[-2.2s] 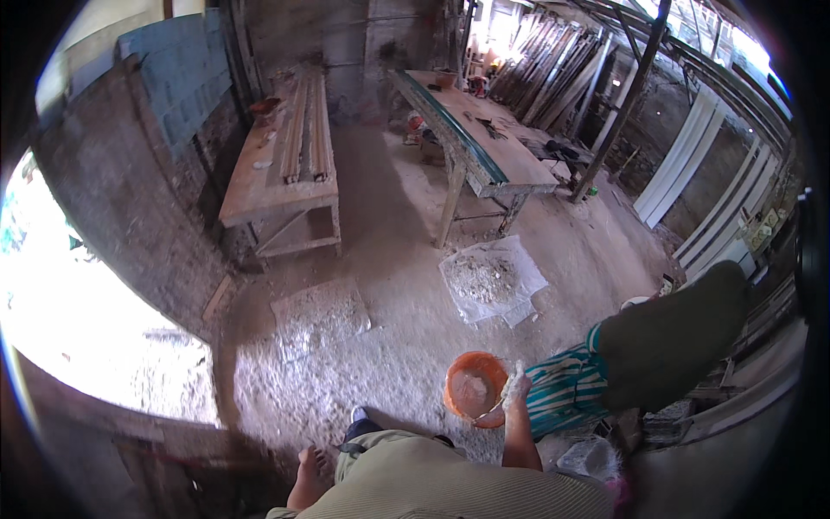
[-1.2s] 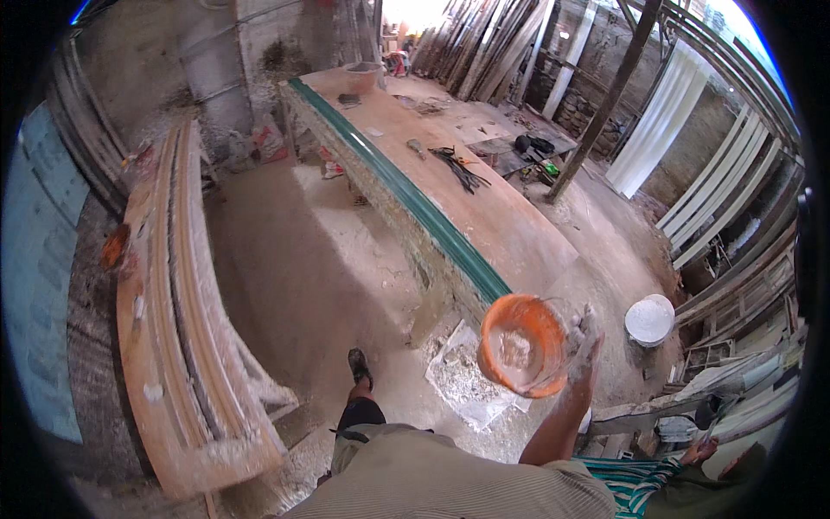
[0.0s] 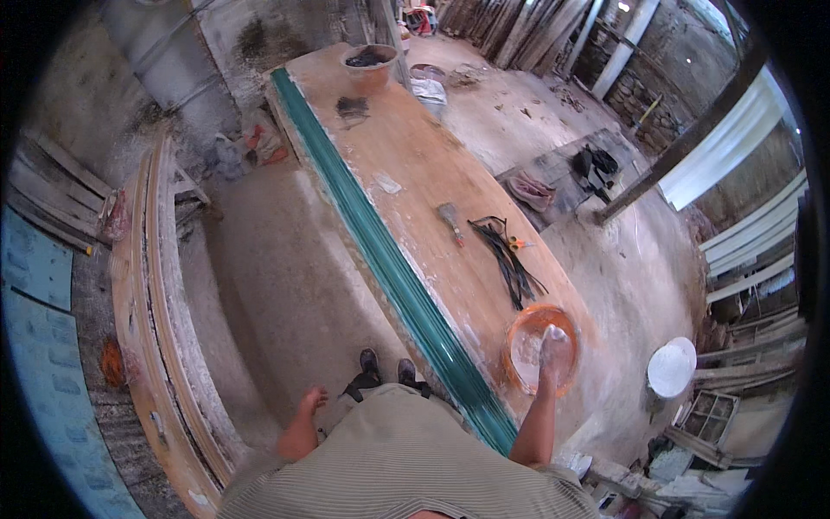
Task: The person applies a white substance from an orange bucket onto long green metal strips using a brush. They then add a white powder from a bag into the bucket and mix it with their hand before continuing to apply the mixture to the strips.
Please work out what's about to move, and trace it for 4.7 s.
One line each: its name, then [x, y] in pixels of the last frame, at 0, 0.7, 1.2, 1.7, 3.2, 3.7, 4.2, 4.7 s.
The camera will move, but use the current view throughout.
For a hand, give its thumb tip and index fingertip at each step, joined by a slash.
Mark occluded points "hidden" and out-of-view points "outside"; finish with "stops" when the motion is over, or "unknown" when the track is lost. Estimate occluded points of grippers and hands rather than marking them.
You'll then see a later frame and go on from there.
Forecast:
left hand: [323, 385]/[324, 385] [270, 346]/[273, 348] [184, 344]/[189, 343] [158, 382]/[160, 380] [122, 401]/[125, 403] [127, 441]/[120, 426] [168, 464]/[158, 454] [181, 458]/[174, 452]
right hand: [552, 330]/[554, 340] [410, 233]/[415, 223] [208, 183]/[208, 187] [123, 300]/[118, 303] [131, 388]/[130, 394] [131, 422]/[135, 431] [111, 376]/[110, 380] [145, 365]/[147, 367]

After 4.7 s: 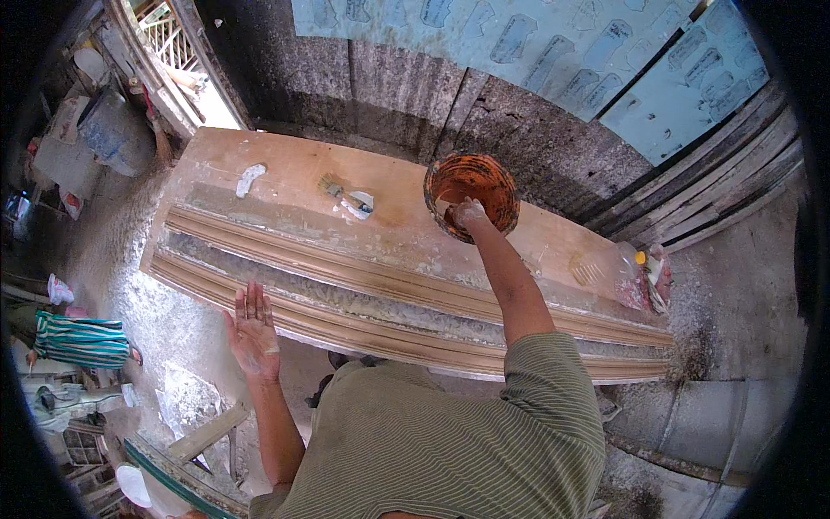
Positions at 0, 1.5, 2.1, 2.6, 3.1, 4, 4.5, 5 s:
left hand: [224, 311]/[243, 289] [223, 339]/[185, 322] [210, 516]/[220, 514] outside outside outside outside outside
right hand: [456, 217]/[455, 212] [255, 386]/[230, 340] [237, 505]/[224, 493] outside outside outside [218, 509]/[217, 504] outside

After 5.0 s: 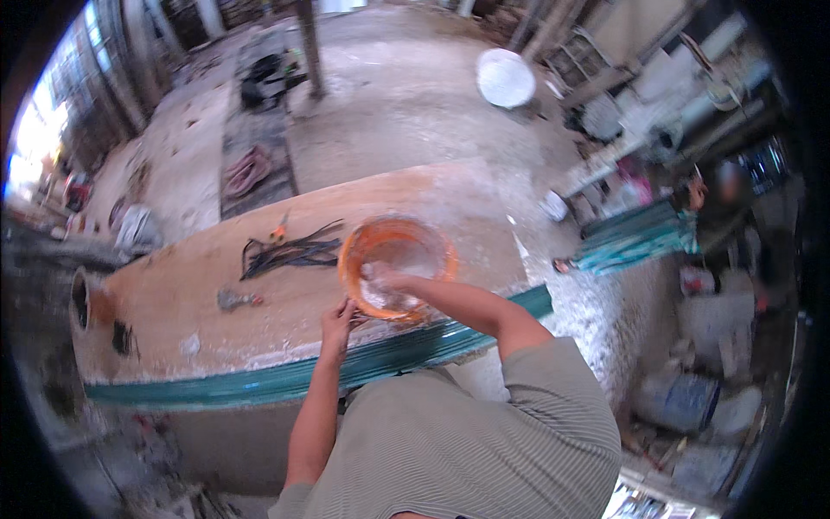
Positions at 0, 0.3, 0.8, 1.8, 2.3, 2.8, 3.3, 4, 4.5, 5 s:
left hand: [354, 301]/[360, 298] [354, 300]/[358, 294] [361, 296]/[366, 294] [217, 404]/[218, 369] [235, 402]/[242, 377] [271, 439]/[273, 428] [298, 439]/[305, 429] [308, 424]/[315, 417] [312, 427]/[319, 419] [307, 433]/[314, 425]
right hand: [364, 278]/[365, 281] [389, 268]/[387, 266] [379, 274]/[378, 267] [398, 249]/[401, 246] [400, 263]/[402, 258] [411, 279]/[414, 276] [392, 263]/[390, 262] [404, 242]/[404, 237] [407, 273]/[409, 270] [411, 264]/[417, 259]

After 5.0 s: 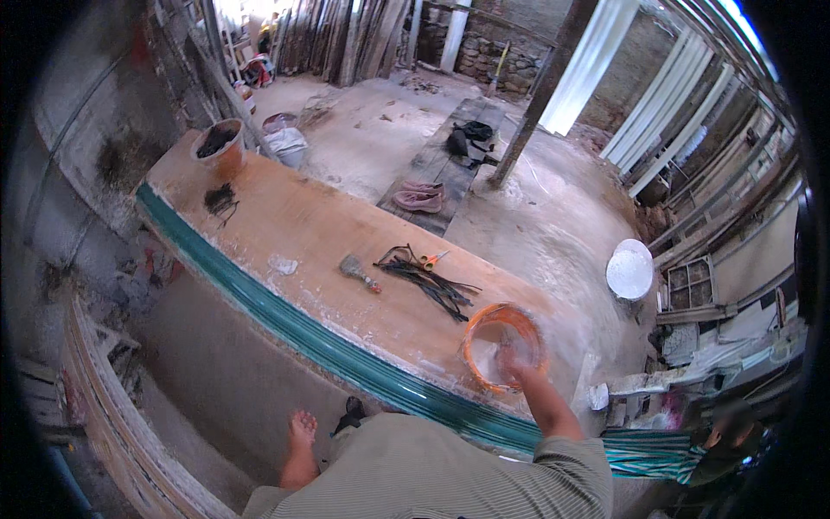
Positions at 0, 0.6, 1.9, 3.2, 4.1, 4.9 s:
left hand: [293, 409]/[303, 409] [304, 384]/[312, 383] [305, 395]/[313, 394] [299, 395]/[308, 395] [301, 389]/[309, 387] [304, 393]/[312, 394]
right hand: [495, 357]/[501, 356] [495, 343]/[493, 342] [482, 369]/[483, 365] [478, 344]/[476, 340] [492, 346]/[492, 344] [498, 354]/[498, 349]

